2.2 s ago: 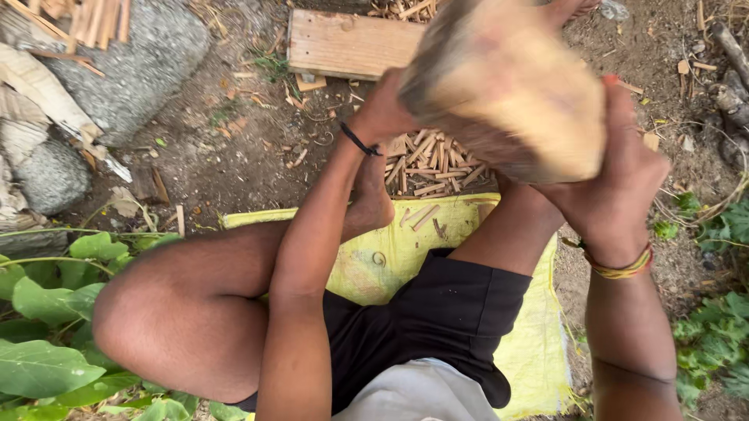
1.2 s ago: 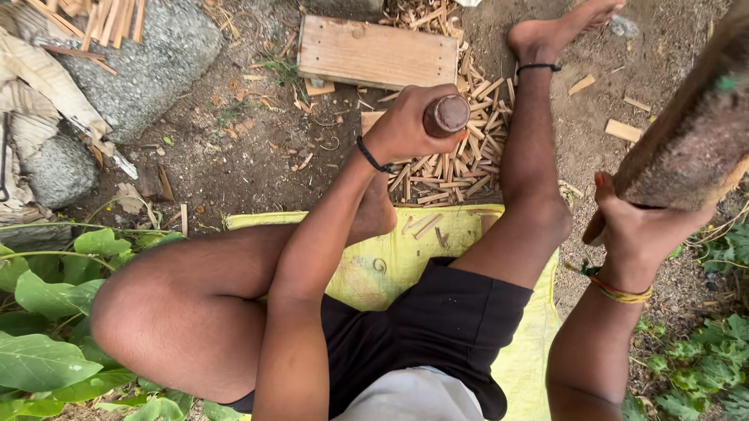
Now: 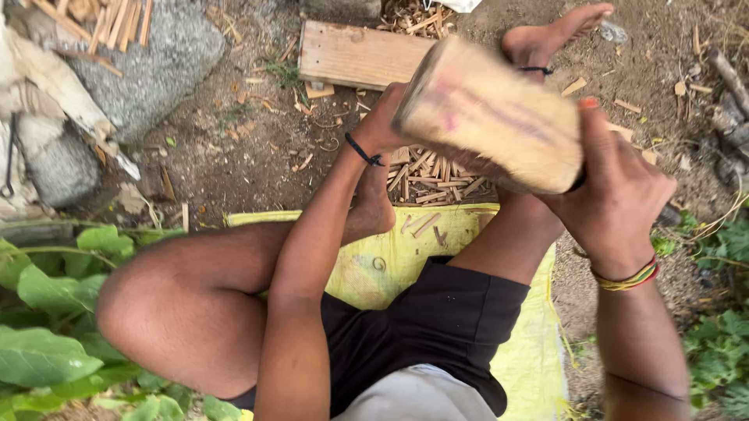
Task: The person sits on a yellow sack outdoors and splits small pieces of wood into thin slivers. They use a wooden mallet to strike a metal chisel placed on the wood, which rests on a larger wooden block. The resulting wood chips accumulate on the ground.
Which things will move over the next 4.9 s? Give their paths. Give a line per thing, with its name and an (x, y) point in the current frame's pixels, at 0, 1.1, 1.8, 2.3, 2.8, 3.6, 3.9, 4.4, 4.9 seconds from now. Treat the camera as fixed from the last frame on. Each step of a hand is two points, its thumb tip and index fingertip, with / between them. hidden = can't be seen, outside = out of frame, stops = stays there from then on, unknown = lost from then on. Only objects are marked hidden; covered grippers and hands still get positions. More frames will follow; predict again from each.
wooden mallet with black handle: (497, 119) (464, 135) (527, 109) (556, 102) (495, 103) (540, 206) (529, 230) (497, 243) (429, 208)
metal chisel with round brown handle: hidden hidden (430, 115) (423, 101) (410, 99) (391, 97) (423, 100) (382, 95) (354, 89)
left hand: (444, 142)/(443, 96) (427, 135)/(425, 111) (447, 132)/(441, 110) (443, 125)/(435, 100) (426, 136)/(427, 105) (420, 113)/(409, 102) (453, 122)/(440, 111) (422, 109)/(411, 98) (392, 89)/(373, 82)
right hand: (525, 171)/(595, 101) (505, 190)/(526, 101) (524, 185)/(592, 115) (534, 168)/(625, 107) (514, 166)/(597, 88) (509, 250)/(555, 210) (498, 273)/(543, 246) (484, 274)/(516, 234) (442, 184)/(452, 168)

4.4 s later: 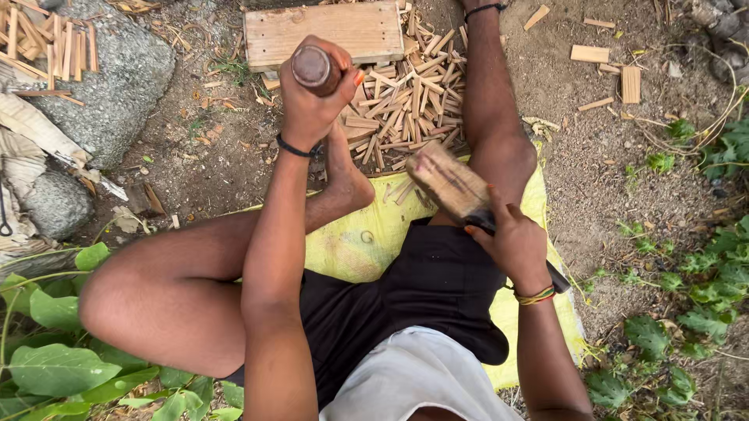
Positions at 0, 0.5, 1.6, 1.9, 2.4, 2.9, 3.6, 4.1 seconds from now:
wooden mallet with black handle: (459, 193) (371, 161) stops
metal chisel with round brown handle: (315, 69) (285, 69) (273, 82) (287, 79) (301, 83) (309, 88) (327, 89) (319, 94)
left hand: (359, 75)/(345, 67) (321, 60)/(300, 58) (309, 68)/(288, 60) (315, 70)/(293, 62) (330, 82)/(303, 62) (337, 85)/(313, 69) (355, 92)/(333, 72) (351, 92)/(333, 76)
right hand: (469, 231)/(492, 185) (415, 151)/(422, 133) (365, 115)/(363, 101) (353, 117)/(349, 108) (349, 125)/(356, 123) (354, 125)/(362, 125) (363, 120)/(366, 113) (358, 132)/(362, 132)

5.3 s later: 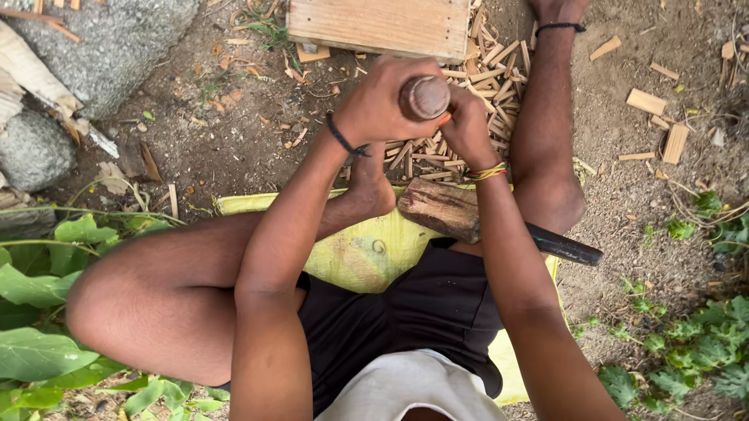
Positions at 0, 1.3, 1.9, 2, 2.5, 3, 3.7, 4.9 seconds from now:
metal chisel with round brown handle: (424, 99) (443, 86) (422, 84) (429, 98) hidden hidden hidden (264, 60)
left hand: (443, 120)/(433, 93) (443, 120)/(445, 89) (441, 120)/(444, 87) (445, 125)/(447, 93) (427, 131)/(439, 96) (427, 132)/(435, 92) (423, 134)/(428, 94) (293, 48)/(266, 36)
right hand: (433, 107)/(432, 92) (371, 82)/(412, 79) (433, 85)/(443, 68) (435, 94)/(450, 67) (346, 75)/(374, 75) (327, 59)/(361, 57) (344, 62)/(381, 74) (402, 150)/(402, 144)

